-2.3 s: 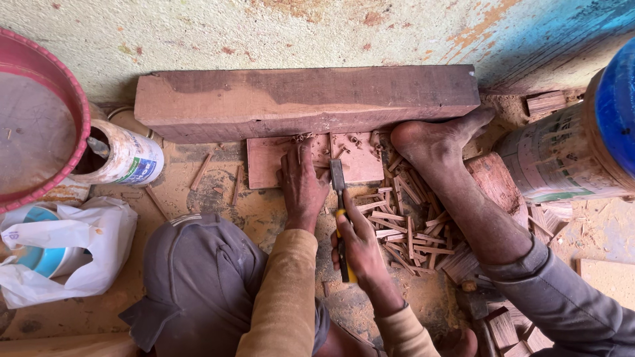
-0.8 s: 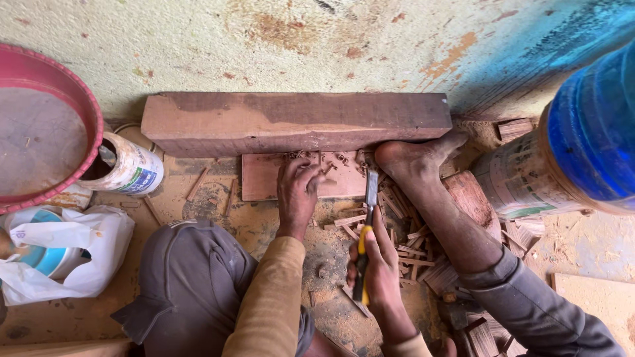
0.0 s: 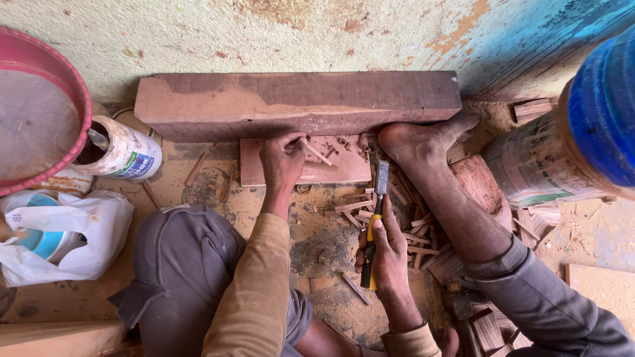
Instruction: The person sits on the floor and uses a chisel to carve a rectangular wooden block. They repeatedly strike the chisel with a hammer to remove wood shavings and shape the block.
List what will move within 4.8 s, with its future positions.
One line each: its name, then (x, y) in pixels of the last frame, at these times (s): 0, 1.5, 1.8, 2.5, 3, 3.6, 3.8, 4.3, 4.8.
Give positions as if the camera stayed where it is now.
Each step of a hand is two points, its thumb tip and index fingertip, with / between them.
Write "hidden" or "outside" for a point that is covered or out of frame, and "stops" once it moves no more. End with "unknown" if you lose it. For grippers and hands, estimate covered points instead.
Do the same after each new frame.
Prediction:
chisel with yellow and black handle: (375, 220) (359, 222) (356, 222) (324, 220) (319, 217) (315, 203) (316, 212) (317, 209) (314, 201)
left hand: (302, 140)/(305, 133) (320, 169)/(316, 166) (316, 166)/(310, 163) (313, 172)/(290, 145) (308, 170)/(289, 144) (305, 172)/(289, 144) (302, 172)/(289, 141) (306, 171)/(286, 142) (317, 163)/(286, 141)
right hand: (377, 220)/(387, 197) (358, 225)/(370, 198) (354, 226)/(365, 198) (320, 223)/(329, 197) (313, 216)/(326, 194) (310, 201)/(322, 178) (312, 212)/(325, 188) (312, 210)/(323, 187) (308, 199)/(322, 175)

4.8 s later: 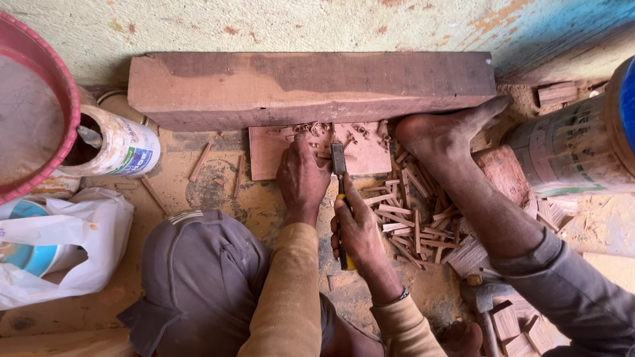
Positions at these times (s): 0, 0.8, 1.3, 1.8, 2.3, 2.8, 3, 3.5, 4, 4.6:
chisel with yellow and black handle: (342, 202) (373, 189) (383, 210) (363, 218) (351, 222) (340, 208) (341, 210) (340, 199) stops
left hand: (338, 158)/(304, 133) (337, 165)/(306, 135) (335, 158)/(325, 158) (335, 168)/(310, 143) (329, 169)/(303, 133) (335, 165)/(300, 134) (336, 163)/(301, 134) (337, 158)/(300, 134) (334, 161)/(300, 134) (331, 157)/(301, 133)
right hand: (337, 202)/(348, 173) (381, 186)/(382, 161) (387, 210)/(394, 183) (361, 221)/(365, 191) (349, 224)/(353, 195) (339, 210)/(347, 184) (339, 211)/(346, 183) (337, 201)/(346, 172) stops

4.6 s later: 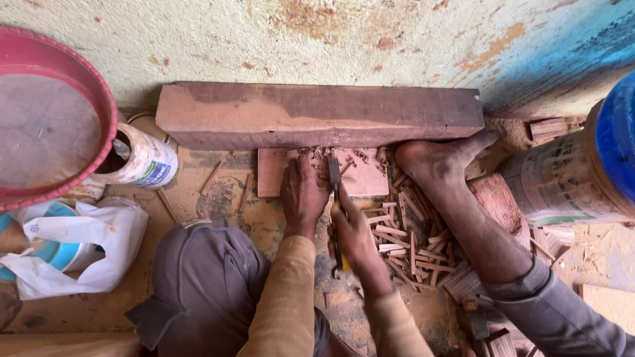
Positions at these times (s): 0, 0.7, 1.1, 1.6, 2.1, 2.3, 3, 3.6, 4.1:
chisel with yellow and black handle: (337, 209) (346, 204) (362, 211) (426, 215) (407, 214) (395, 213) (346, 217) (348, 203) (370, 226)
thin wooden stick: (330, 158) (334, 164) (334, 177) (369, 165) (341, 171) (338, 165) (332, 159) (332, 165) (330, 165)
left hand: (333, 174)/(306, 150) (313, 171)/(306, 150) (339, 186)/(320, 150) (363, 174)/(358, 168) (337, 171)/(338, 171) (330, 178)/(333, 171) (337, 183)/(309, 150) (338, 185)/(312, 150) (337, 179)/(326, 182)
right hand: (337, 211)/(344, 185) (345, 202)/(348, 179) (366, 207)/(370, 182) (431, 213)/(445, 187) (411, 210)/(422, 186) (396, 211)/(409, 186) (344, 217)/(349, 192) (353, 199)/(355, 177) (371, 225)/(376, 198)

